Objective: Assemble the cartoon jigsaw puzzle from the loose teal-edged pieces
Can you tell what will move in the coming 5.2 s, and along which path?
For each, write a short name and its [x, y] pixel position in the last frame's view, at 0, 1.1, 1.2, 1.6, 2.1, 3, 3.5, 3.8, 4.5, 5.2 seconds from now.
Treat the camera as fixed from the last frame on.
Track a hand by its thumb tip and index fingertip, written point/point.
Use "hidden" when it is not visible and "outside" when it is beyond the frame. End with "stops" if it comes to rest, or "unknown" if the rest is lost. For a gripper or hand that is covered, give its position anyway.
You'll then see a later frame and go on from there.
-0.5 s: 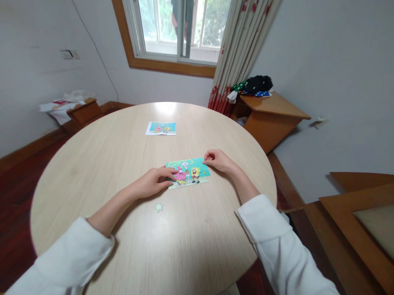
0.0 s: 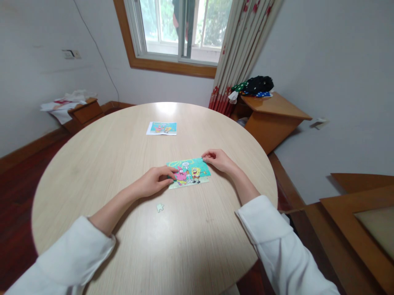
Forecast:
cartoon jigsaw puzzle: [188, 173] [188, 173] [188, 173] [188, 173] [188, 173] [188, 173] [188, 173] [188, 173] [188, 173] [177, 164]
pale green puzzle piece: [160, 207] [160, 207] [162, 204] [172, 186] [176, 174] [199, 167] [199, 169] [198, 170] [196, 170] hidden
left hand: [172, 180]/[176, 182] [154, 206]/[157, 206] [155, 205]/[157, 206] [173, 190]/[172, 191] [180, 174]/[170, 171] [175, 182]/[178, 171] [174, 181]/[177, 170] [174, 182]/[177, 171] [174, 180]/[178, 170] [159, 157]/[163, 157]
right hand: [202, 160]/[202, 160] [201, 161]/[200, 162] [201, 161]/[200, 162] [201, 154]/[199, 156] [176, 174]/[177, 172] [198, 165]/[198, 165] [197, 169]/[198, 167] [197, 169]/[198, 168] [199, 154]/[197, 153] [194, 144]/[195, 136]

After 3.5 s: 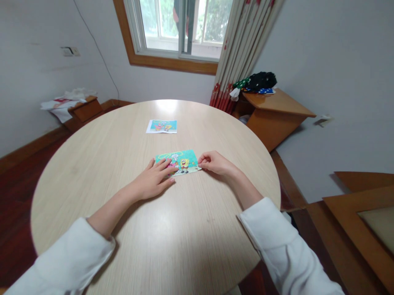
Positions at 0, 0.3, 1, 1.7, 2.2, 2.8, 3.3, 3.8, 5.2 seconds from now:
cartoon jigsaw puzzle: [177, 163] [177, 163] [177, 163] [178, 162] [176, 162] [176, 162] [176, 162] [176, 162] [165, 149]
left hand: [174, 180]/[178, 169] [175, 180]/[178, 169] [174, 178]/[178, 169] [158, 156]/[163, 155] [163, 154]/[159, 143] [171, 153]/[167, 144] [172, 159]/[169, 150] [154, 146]/[150, 136] [154, 136]/[153, 133]
right hand: [197, 167]/[199, 166] [198, 168]/[198, 167] [200, 152]/[198, 151] [194, 142]/[196, 134] [172, 158]/[177, 148] [177, 159]/[180, 149] [175, 159]/[177, 148] [188, 139]/[191, 130] [168, 136]/[169, 134]

